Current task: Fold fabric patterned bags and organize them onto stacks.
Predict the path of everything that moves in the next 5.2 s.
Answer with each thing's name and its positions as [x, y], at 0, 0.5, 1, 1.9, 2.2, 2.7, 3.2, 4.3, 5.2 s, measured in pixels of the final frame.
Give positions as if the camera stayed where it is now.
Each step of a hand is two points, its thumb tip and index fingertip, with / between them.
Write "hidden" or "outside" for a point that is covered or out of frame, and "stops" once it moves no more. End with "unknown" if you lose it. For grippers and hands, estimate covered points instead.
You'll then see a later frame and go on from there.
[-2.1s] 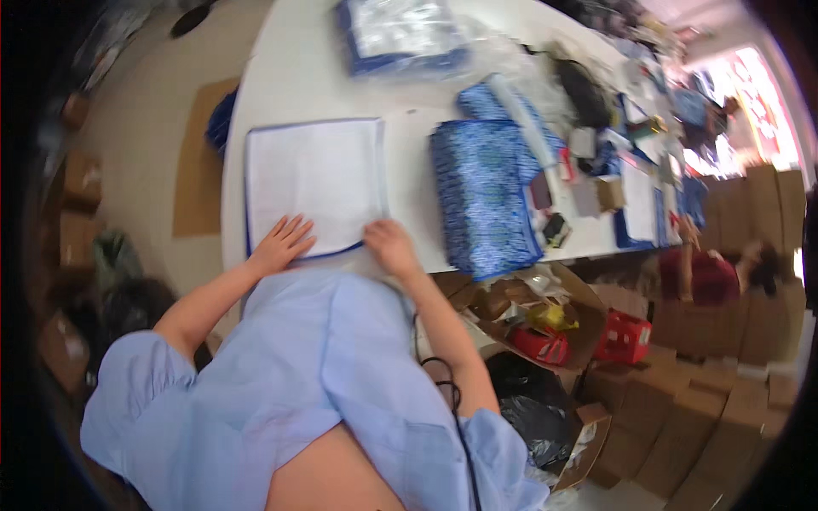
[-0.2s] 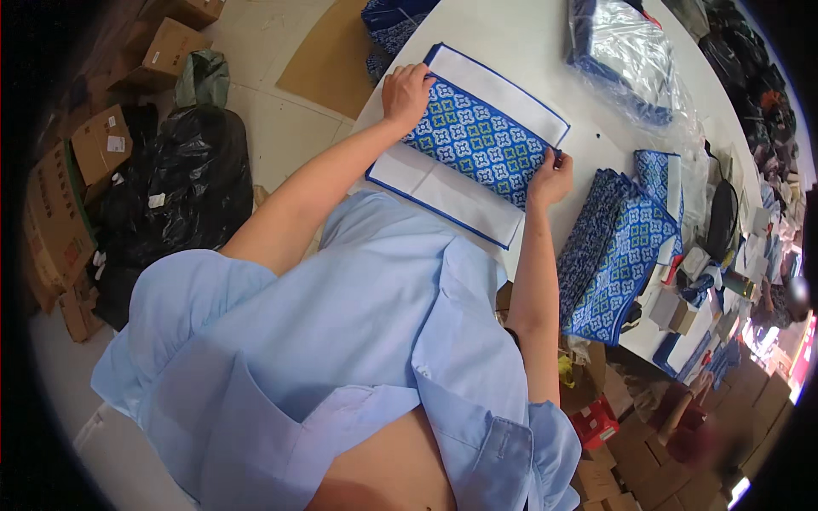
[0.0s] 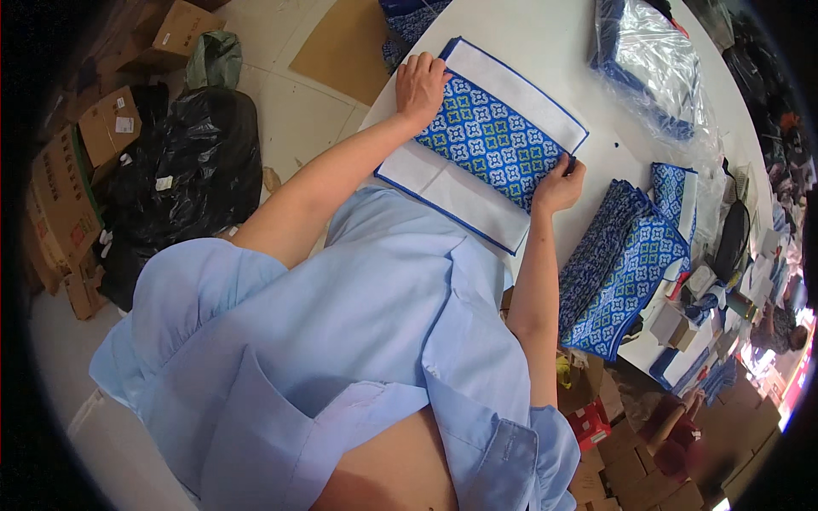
blue patterned fabric with white backing: [489, 141] [490, 143] [485, 143] [503, 150] [515, 156] [509, 157] [505, 162] [626, 282] [630, 288]
left hand: [451, 74]/[442, 71] [480, 145]/[486, 109] [472, 135]/[478, 104] [476, 134]/[480, 102] [460, 114]/[458, 90] [465, 98]/[456, 100] [453, 93]/[449, 94] [669, 217]/[671, 211] [631, 266]/[654, 248]
right hand: [567, 154]/[570, 161] [566, 156]/[575, 162] [461, 156]/[477, 125] [568, 179]/[574, 182] [577, 198]/[584, 198] [571, 203]/[568, 206] [555, 206]/[556, 209] [591, 347]/[593, 346] [579, 298]/[607, 297]

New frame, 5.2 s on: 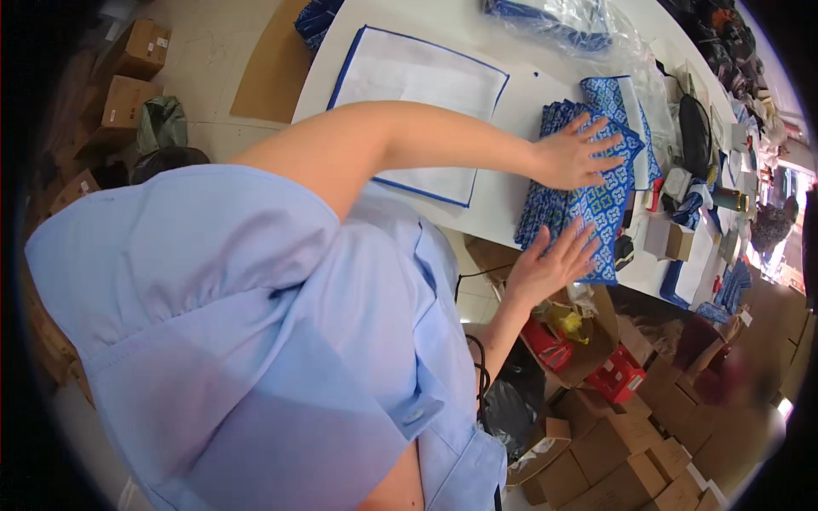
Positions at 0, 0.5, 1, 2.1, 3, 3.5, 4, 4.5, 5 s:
blue patterned fabric with white backing: [419, 109] [412, 115] [403, 116] [415, 116] [422, 98] [417, 116] [406, 110] [409, 133] [420, 114]
left hand: [592, 183]/[610, 158] [345, 167]/[353, 155] [343, 141]/[354, 132] [349, 115]/[349, 112] [379, 46]/[375, 40] [349, 91]/[354, 88] [321, 110]/[329, 108] [354, 91]/[353, 89] [366, 65]/[365, 64]
right hand: [547, 226]/[576, 217] [470, 205]/[467, 186] [491, 186]/[493, 179] [491, 160]/[491, 156] [401, 178]/[382, 165] [503, 158]/[518, 151] [524, 179]/[526, 169] [508, 143]/[505, 150] [503, 114]/[510, 121]

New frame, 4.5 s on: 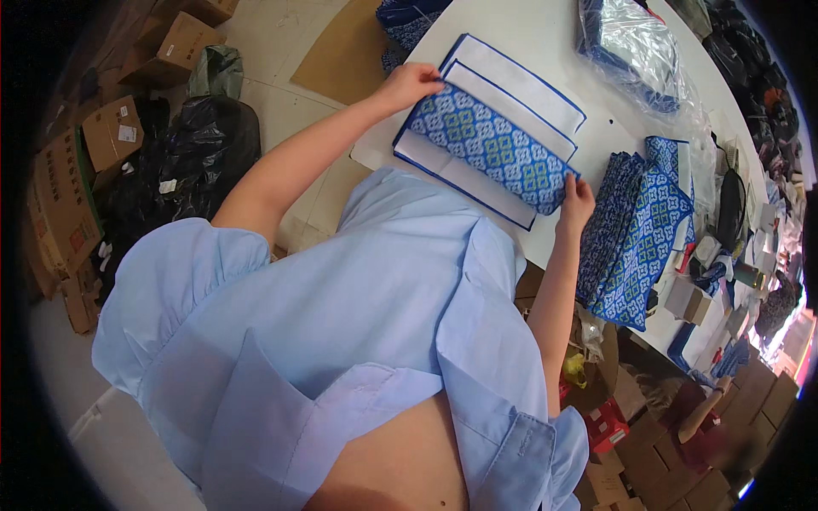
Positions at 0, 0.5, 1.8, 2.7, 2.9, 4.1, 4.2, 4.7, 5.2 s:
blue patterned fabric with white backing: [488, 143] [499, 128] [499, 128] [500, 126] [498, 126] [502, 124] [506, 126] [510, 136] [510, 136]
left hand: [441, 88]/[439, 86] [454, 67]/[454, 65] [464, 68]/[461, 61] [459, 62]/[449, 66] [450, 73]/[439, 82] [508, 151]/[523, 131] [474, 128]/[488, 107] [456, 109]/[450, 89] [446, 104]/[442, 96]
right hand: [570, 175]/[565, 182] [570, 147]/[574, 155] [570, 147]/[577, 144] [580, 157]/[572, 160] [565, 167]/[559, 175] [559, 175]/[573, 167] [560, 176]/[574, 167] [565, 186]/[571, 186] [571, 179]/[569, 180]

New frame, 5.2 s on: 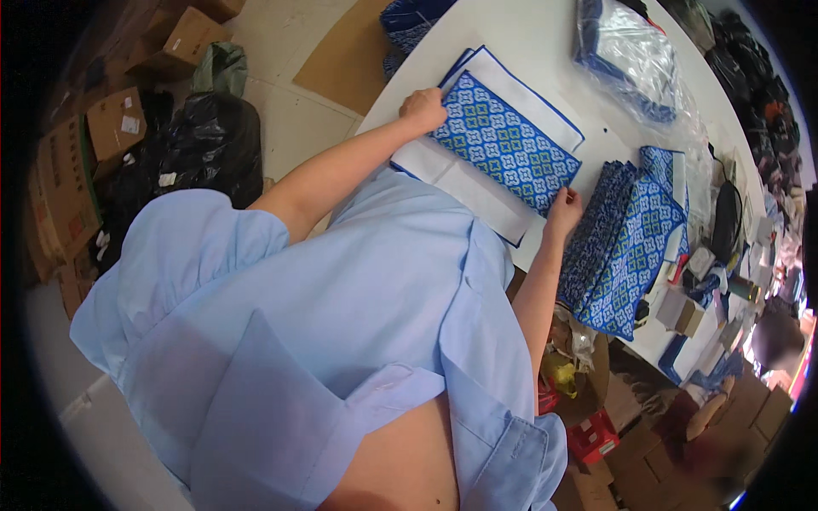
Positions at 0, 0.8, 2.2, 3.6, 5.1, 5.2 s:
blue patterned fabric with white backing: [504, 143] [597, 200] [650, 244] [640, 255] stops
blue patterned fabric with white backing: [467, 189] [467, 189] [467, 189] [487, 135] [500, 109] [497, 108]
left hand: [442, 109]/[439, 102] [567, 101]/[563, 100] [647, 192]/[622, 158] [417, 107]/[429, 102] [491, 106]/[491, 79] [490, 116]/[482, 81]
right hand: [565, 187]/[563, 189] [618, 276]/[621, 276] [616, 282]/[646, 288] [571, 216]/[573, 204] [567, 135]/[582, 124] [567, 136]/[582, 126]

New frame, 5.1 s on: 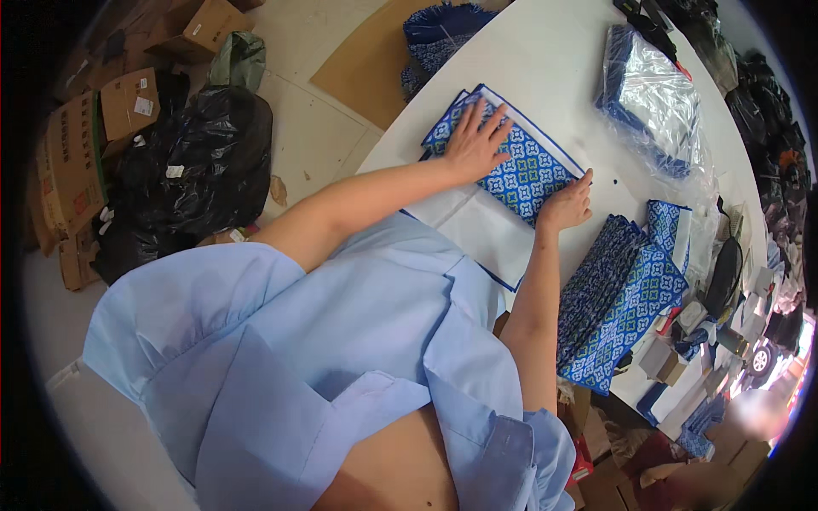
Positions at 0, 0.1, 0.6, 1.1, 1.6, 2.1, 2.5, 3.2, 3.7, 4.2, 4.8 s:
blue patterned fabric with white backing: [509, 160] [505, 157] [503, 161] [507, 165] [509, 165] [516, 193] [519, 200] [518, 204] [519, 203] [648, 327] [632, 321]
left hand: [502, 145]/[505, 117] [500, 154]/[496, 118] [492, 147]/[491, 112] [492, 146]/[494, 113] [490, 143]/[491, 111] [488, 168]/[501, 137] [486, 186]/[498, 159] [490, 139]/[480, 133] [474, 141]/[465, 136] [681, 248]/[685, 238] [663, 257]/[668, 246]
right hand: [577, 181]/[593, 171] [576, 182]/[593, 173] [515, 170]/[536, 147] [547, 218]/[571, 208] [540, 218]/[548, 226] [540, 246]/[548, 244] [562, 232]/[563, 235] [572, 242]/[569, 248] [568, 240]/[568, 245] [618, 401]/[618, 395] [591, 377]/[591, 381]

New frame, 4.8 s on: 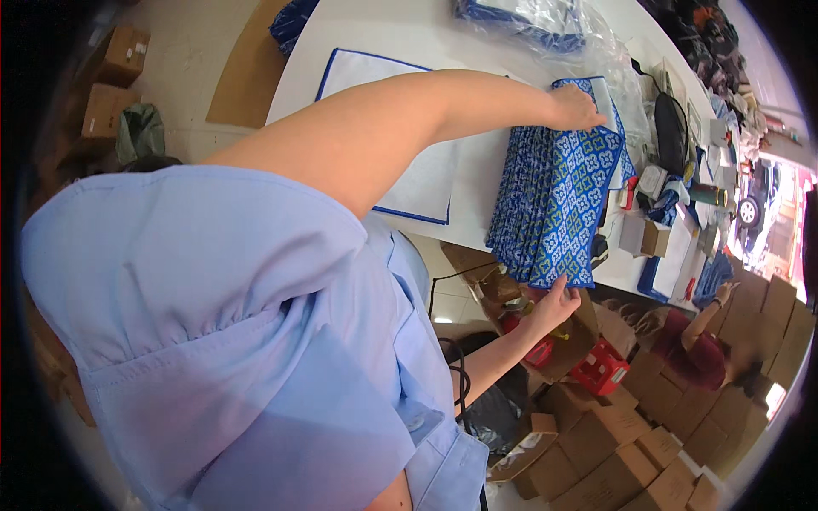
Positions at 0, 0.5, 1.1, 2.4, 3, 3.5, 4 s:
blue patterned fabric with white backing: [579, 202] [578, 205] [565, 200] [554, 216] stops
blue patterned fabric with white backing: [409, 172] [409, 172] [409, 172] [349, 150] [339, 159] [358, 88] [333, 180]
left hand: [590, 130]/[590, 118] [598, 191]/[612, 169] [584, 198]/[613, 186] [314, 155]/[320, 147] [322, 125]/[326, 118] [303, 17]/[309, 13] [284, 183]/[289, 183]
right hand: [567, 276]/[572, 281] [582, 222]/[607, 216] unknown

